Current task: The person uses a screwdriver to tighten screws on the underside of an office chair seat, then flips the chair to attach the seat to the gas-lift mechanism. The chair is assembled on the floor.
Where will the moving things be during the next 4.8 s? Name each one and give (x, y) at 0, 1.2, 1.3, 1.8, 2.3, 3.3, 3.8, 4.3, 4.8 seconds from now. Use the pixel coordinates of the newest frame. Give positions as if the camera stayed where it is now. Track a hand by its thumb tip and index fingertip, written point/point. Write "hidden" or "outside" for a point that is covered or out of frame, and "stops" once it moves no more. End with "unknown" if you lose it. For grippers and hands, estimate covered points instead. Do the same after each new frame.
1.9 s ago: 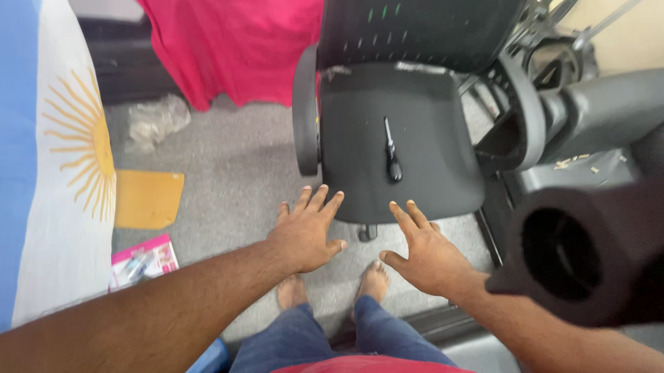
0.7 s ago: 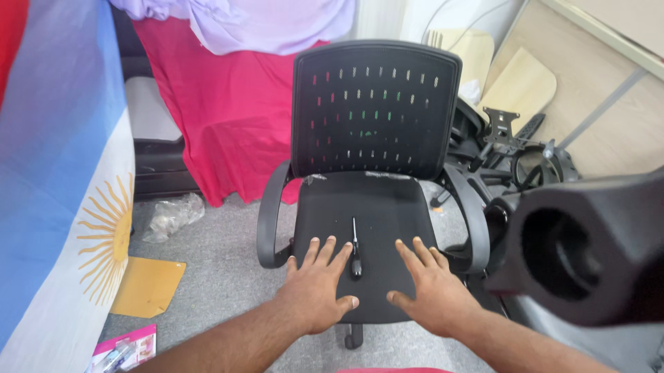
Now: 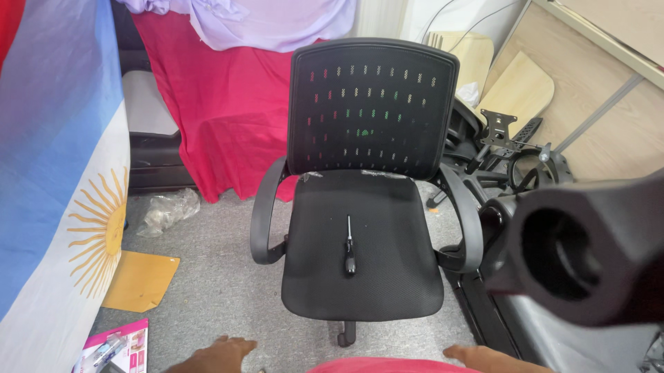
black mesh office chair: (363, 186) (363, 186) (363, 186) (363, 186) (370, 300) (365, 275) (360, 275) (361, 274) (373, 282)
black-handled screwdriver: (350, 251) (350, 251) (350, 251) (350, 251) (353, 295) (395, 341) (314, 361) (385, 372) (319, 367)
left hand: outside/(247, 344) (244, 324)/(258, 300) (261, 308)/(272, 279) (299, 283)/(303, 255) (289, 276)/(292, 269) (303, 296)/(307, 269) (318, 317)/(317, 283) (369, 356)/(372, 307) (295, 291)/(286, 271)
right hand: (443, 370)/(444, 338) outside/(403, 365) outside/(394, 337) (350, 318)/(367, 288) (340, 305)/(355, 289) (391, 330)/(417, 325) (317, 350)/(327, 334) (384, 353)/(389, 350) (320, 357)/(326, 338)

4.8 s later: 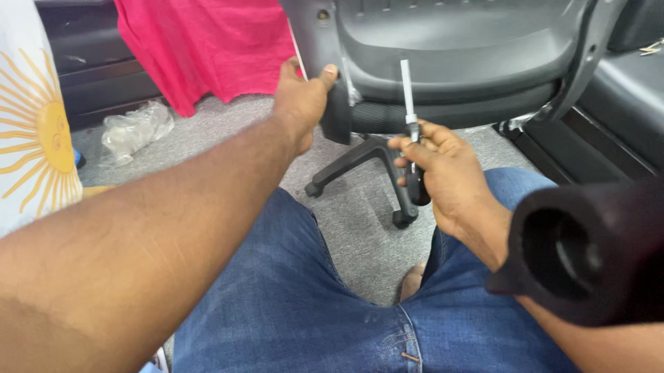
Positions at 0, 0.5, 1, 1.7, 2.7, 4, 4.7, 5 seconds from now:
black mesh office chair: (441, 62) (456, 58) (443, 45) (447, 50) (426, 80) (384, 80) (380, 67) (369, 78)
black-handled screwdriver: (414, 140) (405, 146) (408, 144) (413, 129) (405, 102) (351, 140) (340, 142) (342, 145)
left hand: (335, 68)/(309, 59) (352, 69)/(353, 74) (361, 70)/(358, 79) (356, 64)/(353, 79) (362, 43)/(356, 49) (276, 68)/(299, 78) (263, 77)/(273, 83) (254, 79)/(267, 85)
right hand: (403, 143)/(400, 125) (402, 146)/(395, 131) (407, 129)/(390, 138) (423, 115)/(399, 138) (414, 93)/(398, 104) (361, 129)/(344, 145) (342, 131)/(336, 149) (343, 132)/(337, 149)

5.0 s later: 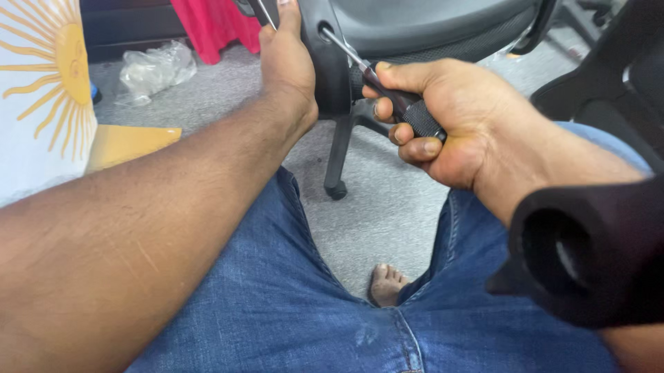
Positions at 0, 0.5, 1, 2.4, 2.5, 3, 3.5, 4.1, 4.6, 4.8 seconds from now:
black mesh office chair: (415, 26) (410, 26) (411, 28) outside outside outside (557, 3) outside (561, 6) (561, 3)
black-handled screwdriver: (384, 87) (400, 70) (499, 90) (475, 83) (472, 85) (483, 89) (493, 83) (509, 87) (495, 103) (497, 99)
left hand: outside/(295, 12) outside/(306, 9) outside/(383, 23) outside outside outside outside outside outside outside
right hand: (388, 68)/(376, 92) (401, 58)/(396, 84) (504, 66)/(476, 93) (500, 65)/(449, 80) (491, 72)/(447, 85) (499, 67)/(454, 92) (489, 60)/(460, 90) (542, 88)/(480, 92) (510, 88)/(483, 99) (499, 87)/(482, 103)

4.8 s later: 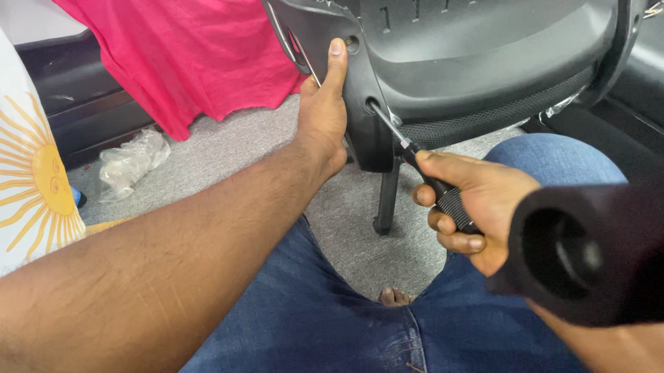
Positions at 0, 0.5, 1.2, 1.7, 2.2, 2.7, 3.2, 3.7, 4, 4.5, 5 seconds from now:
black mesh office chair: (459, 67) (458, 68) (458, 54) (455, 56) (451, 57) (448, 61) (444, 58) (440, 53) (429, 50) (441, 44) (437, 48)
black-handled screwdriver: (423, 166) (422, 165) (411, 152) (410, 112) (407, 103) (401, 106) (410, 86) (412, 81) (413, 82) (420, 77) (413, 72)
left hand: (337, 47)/(340, 68) (338, 45)/(322, 74) (358, 71)/(346, 70) (351, 37)/(343, 44) (350, 31)/(334, 38) (345, 30)/(344, 35) (331, 15)/(336, 44) (331, 6)/(338, 40) (328, 9)/(325, 46) (339, 15)/(342, 48) (331, 17)/(345, 47)
right hand: (422, 156)/(413, 170) (440, 160)/(419, 170) (401, 172)/(407, 139) (424, 97)/(410, 112) (423, 95)/(397, 116) (414, 94)/(381, 108) (416, 68)/(391, 95) (400, 63)/(391, 94) (399, 77)/(398, 107) (437, 43)/(416, 73) (409, 58)/(415, 68)

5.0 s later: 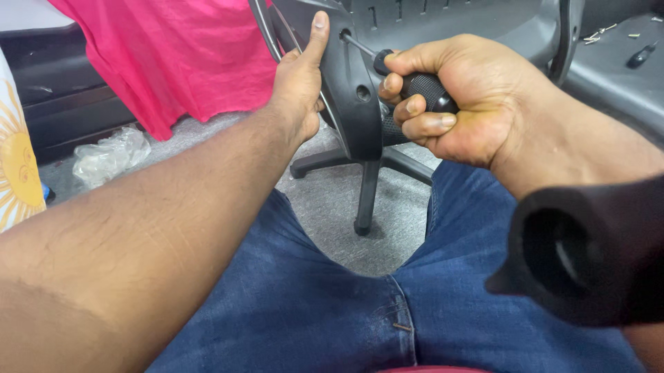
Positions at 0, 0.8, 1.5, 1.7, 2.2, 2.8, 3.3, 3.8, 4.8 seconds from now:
black-handled screwdriver: (396, 73) (383, 63) (380, 66) (374, 68) (375, 82) (366, 96) (374, 172) (376, 162) (379, 146)
left hand: (320, 18)/(332, 49) (318, 12)/(330, 42) (312, 6)/(320, 40) (316, 9)/(325, 42) (315, 11)/(325, 44) (310, 17)/(326, 47) (329, 69)/(331, 75) (324, 69)/(328, 74) (323, 69)/(330, 78)
right hand: (393, 58)/(398, 69) (377, 56)/(380, 62) (375, 64)/(371, 57) (371, 87)/(366, 48) (386, 55)/(362, 74) (361, 69)/(346, 83) (365, 148)/(361, 152) (373, 143)/(355, 147) (378, 119)/(354, 132)

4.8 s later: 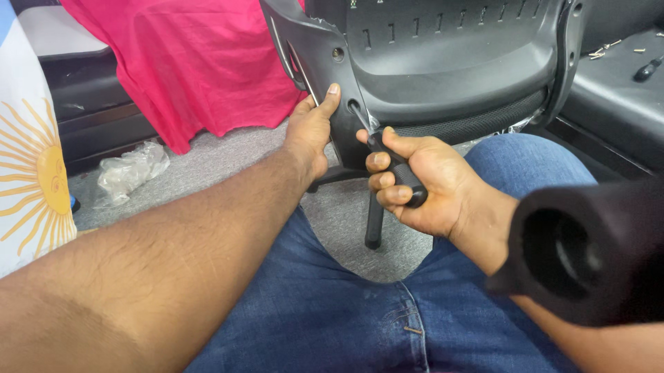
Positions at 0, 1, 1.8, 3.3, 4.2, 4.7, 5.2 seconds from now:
black mesh office chair: (427, 78) (427, 78) (427, 76) (279, 108) (271, 101) stops
black-handled screwdriver: (386, 153) (382, 158) (386, 170) (450, 162) (446, 169) stops
left hand: (335, 85)/(341, 93) (337, 89)/(340, 98) (301, 64)/(304, 73) (423, 97)/(410, 90) (378, 89)/(395, 129) (354, 92)/(395, 128) (358, 92)/(396, 127)
right hand: (385, 129)/(363, 140) (371, 145)/(366, 145) (376, 149)/(369, 154) (446, 140)/(431, 143) (440, 152)/(431, 165) (444, 149)/(431, 162) (444, 148)/(431, 159)

